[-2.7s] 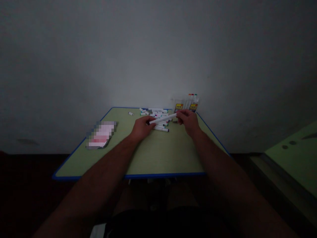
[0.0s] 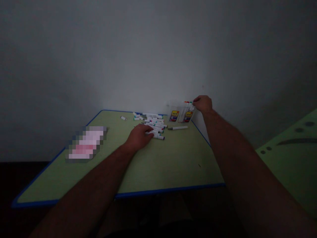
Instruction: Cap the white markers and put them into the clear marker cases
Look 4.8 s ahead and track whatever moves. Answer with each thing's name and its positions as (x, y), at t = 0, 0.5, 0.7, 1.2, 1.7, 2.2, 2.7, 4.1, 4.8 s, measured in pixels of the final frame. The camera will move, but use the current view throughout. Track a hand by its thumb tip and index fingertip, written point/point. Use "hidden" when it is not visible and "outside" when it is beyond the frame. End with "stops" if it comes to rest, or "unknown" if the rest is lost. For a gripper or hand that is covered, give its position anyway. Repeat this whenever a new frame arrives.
left hand: (152, 134)/(153, 130) (152, 134)/(153, 131) (152, 134)/(153, 131) (152, 133)/(152, 130) (152, 133)/(153, 130) (152, 134)/(153, 130) (152, 133)/(153, 130) (128, 128)/(130, 125) (128, 130)/(131, 126)
right hand: (194, 104)/(193, 102) (192, 106)/(192, 103) (192, 105)/(193, 102) (192, 105)/(193, 101) (192, 105)/(191, 102) (191, 105)/(190, 102) (194, 100)/(193, 97) (180, 127)/(178, 123) (179, 130)/(176, 127)

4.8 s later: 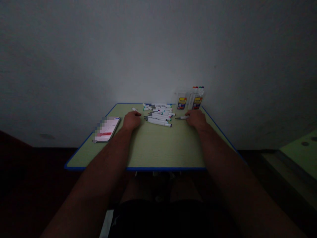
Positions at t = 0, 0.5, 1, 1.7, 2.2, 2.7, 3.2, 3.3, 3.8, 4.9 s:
white marker with yellow end: (184, 118) (183, 119) (180, 117) (176, 120) (176, 119) (174, 117) (173, 116) (173, 116) (174, 117) (168, 117)
white marker cap with yellow tip: hidden hidden hidden hidden hidden hidden hidden hidden (146, 102) (154, 118)
left hand: (138, 119)/(141, 116) (137, 119)/(140, 116) (138, 118)/(141, 115) (138, 117)/(141, 115) (138, 111)/(141, 109) (143, 109)/(145, 104) (142, 108)/(144, 107) (142, 108)/(144, 107) (147, 104)/(148, 104) (155, 115)/(156, 114)
right hand: (188, 118)/(185, 115) (185, 120)/(184, 119) (178, 114)/(178, 114) (173, 115)/(173, 115) (173, 115)/(172, 114) (172, 115)/(172, 114) (173, 115)/(172, 114) (173, 115)/(172, 114) (173, 114)/(173, 113) (169, 112)/(170, 110)

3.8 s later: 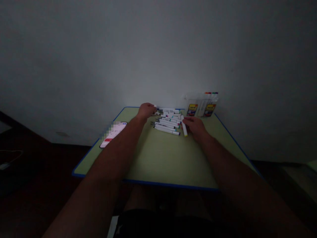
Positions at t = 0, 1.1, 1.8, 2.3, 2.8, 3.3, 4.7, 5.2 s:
white marker cap with yellow tip: (155, 106) (162, 125) stops
left hand: (155, 109)/(156, 109) (163, 122)/(164, 121) stops

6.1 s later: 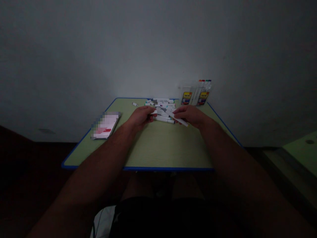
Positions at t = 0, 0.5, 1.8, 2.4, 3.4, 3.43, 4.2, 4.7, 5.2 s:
white marker with yellow end: (176, 118) (175, 120) (174, 120) (171, 118) (165, 114) (165, 113) (161, 112) stops
white marker cap with yellow tip: (155, 112) (157, 113) (160, 114) (158, 111) (152, 106) (151, 105) (147, 104) (148, 105) (150, 104)
left hand: (156, 110)/(155, 111) (157, 111)/(156, 112) (160, 114)/(159, 115) (162, 116)/(161, 111) (158, 110)/(155, 106) (158, 110)/(155, 105) (153, 107)/(149, 102) (153, 108)/(150, 102) (156, 108)/(152, 100)
right hand: (173, 118)/(172, 115) (173, 120)/(171, 119) (172, 121)/(170, 120) (171, 120)/(169, 117) (170, 113)/(170, 111) (171, 113)/(170, 111) (169, 116)/(168, 115) (168, 115)/(167, 115) (167, 121)/(167, 119)

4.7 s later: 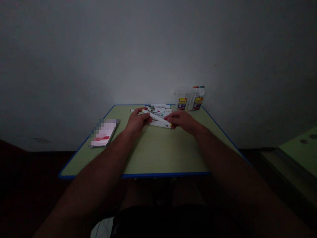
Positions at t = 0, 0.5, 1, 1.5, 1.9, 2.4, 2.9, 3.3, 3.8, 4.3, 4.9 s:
white marker cap with yellow tip: (145, 112) (147, 110) (147, 108) (147, 108) (147, 108) (148, 108) (152, 110) (146, 110) (146, 110) (147, 106) (158, 104)
left hand: (150, 114)/(147, 109) (153, 114)/(149, 106) (158, 117)/(148, 104) (158, 116)/(148, 103) (158, 116)/(149, 102) (152, 110)/(148, 103) (158, 115)/(155, 111) (150, 109)/(148, 113) (150, 109)/(148, 114) (159, 115)/(155, 117) (159, 118)/(157, 117)
right hand: (165, 121)/(164, 120) (164, 127)/(164, 125) (162, 127)/(162, 126) (161, 128)/(163, 126) (161, 128)/(163, 126) (164, 124)/(163, 123) (168, 121)/(165, 119) (163, 123)/(163, 124) (163, 124)/(162, 123) (163, 123)/(163, 123) (164, 119)/(164, 119)

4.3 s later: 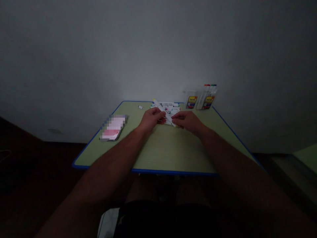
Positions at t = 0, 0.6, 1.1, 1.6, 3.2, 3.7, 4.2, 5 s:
white marker with yellow end: (166, 114) (165, 113) (170, 116) (173, 111) (225, 75) (210, 90) (204, 99) hidden
white marker cap with yellow tip: (156, 102) (168, 102) (179, 110) (186, 106) hidden hidden hidden hidden
left hand: (168, 113)/(164, 114) (169, 116)/(166, 114) (170, 121)/(168, 120) (165, 117)/(165, 116) stops
right hand: (171, 121)/(171, 121) (173, 117)/(173, 117) (176, 110)/(177, 112) (186, 103)/(187, 105) (243, 63)/(247, 61) (217, 79)/(218, 77) (207, 89)/(210, 86) unknown

